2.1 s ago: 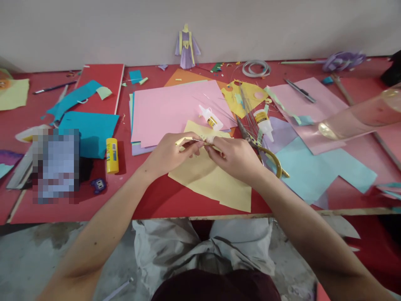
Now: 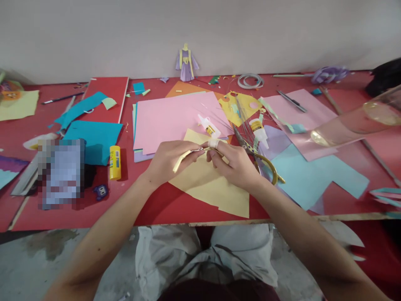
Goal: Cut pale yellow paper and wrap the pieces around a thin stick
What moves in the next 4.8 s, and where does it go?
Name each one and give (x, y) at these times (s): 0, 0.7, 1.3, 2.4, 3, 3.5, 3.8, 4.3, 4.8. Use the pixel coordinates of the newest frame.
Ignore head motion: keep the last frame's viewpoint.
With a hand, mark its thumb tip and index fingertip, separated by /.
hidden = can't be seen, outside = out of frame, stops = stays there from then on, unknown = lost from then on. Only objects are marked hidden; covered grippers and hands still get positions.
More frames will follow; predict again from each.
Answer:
wire frame with pale yellow paper-wrapped ends: (200, 149) (202, 151) (200, 147) (189, 140) (194, 143) (195, 144) (193, 142) (199, 148) (197, 145)
left hand: (203, 154)/(203, 153) (203, 155)/(202, 154) (200, 151)/(201, 152) (197, 141)/(198, 147) (203, 147)/(200, 150) (204, 148)/(200, 152) (202, 145)/(199, 149) (203, 151)/(202, 153) (206, 148)/(203, 150)
right hand: (213, 154)/(202, 152) (211, 153)/(202, 151) (211, 149)/(203, 146) (206, 153)/(204, 154) (206, 157)/(204, 158) (205, 156)/(203, 157) (207, 150)/(211, 157) (213, 147)/(212, 155) (213, 147)/(213, 154)

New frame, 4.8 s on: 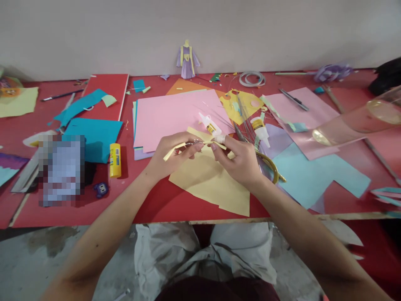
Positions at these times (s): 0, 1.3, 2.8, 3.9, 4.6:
wire frame with pale yellow paper-wrapped ends: (198, 143) (183, 131) (164, 119) (188, 144) (193, 157)
large pale yellow paper sheet: (211, 176) (210, 175) (221, 180) (225, 213) (233, 227)
left hand: (207, 146)/(204, 148) (191, 130)/(192, 133) (169, 114)/(172, 123) (196, 142)/(194, 150) (201, 157)/(203, 164)
right hand: (214, 145)/(214, 152) (214, 145)/(214, 138) (222, 133)/(217, 125) (204, 158)/(211, 166) (197, 171)/(197, 174)

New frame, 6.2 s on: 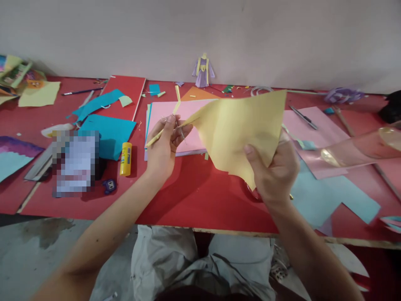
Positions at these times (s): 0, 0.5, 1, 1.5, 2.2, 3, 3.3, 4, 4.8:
wire frame with pale yellow paper-wrapped ends: (170, 124) (194, 135) (202, 148) (203, 150) (204, 145) (205, 146) (206, 147) (210, 147) (193, 127)
large pale yellow paper sheet: (239, 134) (226, 146) (223, 152) (210, 167) (209, 167) (208, 168) (208, 167) (208, 169) (201, 162)
left hand: (174, 116)/(177, 119) (204, 133)/(203, 136) (215, 148)/(216, 153) (217, 161)/(212, 161) (217, 152)/(209, 162) (213, 147)/(202, 164) (214, 150)/(202, 165) (215, 157)/(211, 160) (206, 137)/(197, 145)
right hand: (246, 148)/(258, 127) (228, 154)/(227, 137) (218, 162)/(217, 165) (218, 163)/(220, 174) (216, 163)/(223, 174) (216, 164)/(224, 175) (216, 164)/(221, 172) (217, 163)/(217, 170) (217, 161)/(236, 170)

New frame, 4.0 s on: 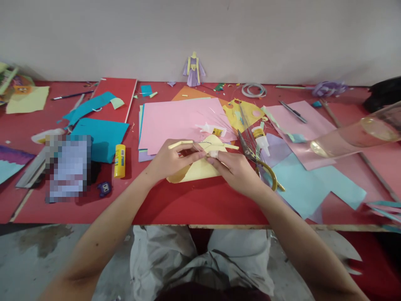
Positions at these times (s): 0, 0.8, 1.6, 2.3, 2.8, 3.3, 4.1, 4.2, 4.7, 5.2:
wire frame with pale yellow paper-wrapped ends: (202, 145) (183, 125) (177, 126) (186, 129) (187, 131) (189, 132) (189, 134) (189, 133) (188, 134) (183, 143)
large pale yellow paper sheet: (200, 166) (194, 159) (197, 180) (203, 192) (204, 194) (197, 196) (195, 200) (195, 198) (195, 198) (199, 206)
yellow pencil with dark stripes: (274, 180) (274, 180) (274, 180) (274, 180) (274, 180) (274, 180) (268, 169) (269, 171) (285, 184) (232, 172)
left hand: (207, 154)/(203, 157) (196, 135)/(188, 143) (181, 127)/(178, 134) (191, 138)/(187, 145) (193, 139)/(186, 147) (193, 140)/(190, 147) (193, 141)/(190, 148) (192, 141)/(189, 147) (193, 141)/(188, 148) (192, 148)/(188, 156)
right hand: (209, 160)/(210, 167) (210, 157)/(228, 166) (238, 130)/(231, 129) (237, 140)/(241, 136) (241, 135)/(236, 133) (213, 154)/(213, 158) (275, 177)/(273, 174) (273, 178)/(270, 175) (300, 200)/(300, 196) (236, 186)/(225, 179)

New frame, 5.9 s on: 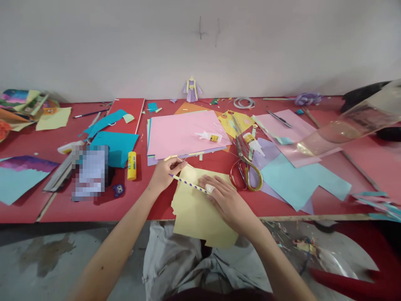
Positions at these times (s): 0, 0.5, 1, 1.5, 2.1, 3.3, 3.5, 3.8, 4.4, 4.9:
large pale yellow paper sheet: (203, 209) (203, 208) (205, 208) (205, 205) (206, 207) (208, 204) stops
yellow pencil with dark stripes: (198, 188) (197, 189) (206, 183) (235, 177) (236, 176) (227, 166) (226, 166) (228, 167) (232, 166) (223, 175)
right hand: (209, 196)/(197, 186) (209, 195)/(197, 186) (216, 192)/(203, 182) (222, 213)/(232, 166) (229, 167)/(221, 164) (204, 161)/(209, 169) (203, 162)/(209, 169) (203, 162)/(209, 169) (207, 159)/(210, 166) (206, 164)/(204, 162)

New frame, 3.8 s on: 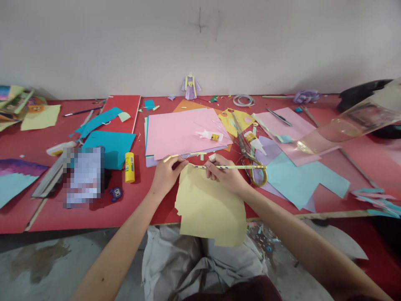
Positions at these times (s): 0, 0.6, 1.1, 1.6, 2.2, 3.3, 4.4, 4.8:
wire frame with pale yellow paper-wrapped ends: (183, 156) (183, 157) (180, 155) (169, 146) (165, 146) (172, 153) (173, 149) (173, 149)
yellow pencil with dark stripes: (232, 167) (236, 166) (226, 176) (226, 178) (226, 177) (226, 179) (224, 181) (223, 180)
left hand: (187, 161)/(186, 165) (187, 160)/(186, 165) (187, 159)/(185, 162) (175, 149)/(176, 156) (171, 149)/(173, 155) (176, 158)/(176, 163) (185, 167)/(188, 169) (190, 170)/(190, 172)
right hand: (205, 163)/(211, 170) (209, 160)/(212, 166) (208, 165)/(206, 162) (209, 163)/(207, 165) (210, 163)/(206, 164) (210, 164)/(205, 165) (209, 165)/(205, 168) (209, 163)/(203, 165)

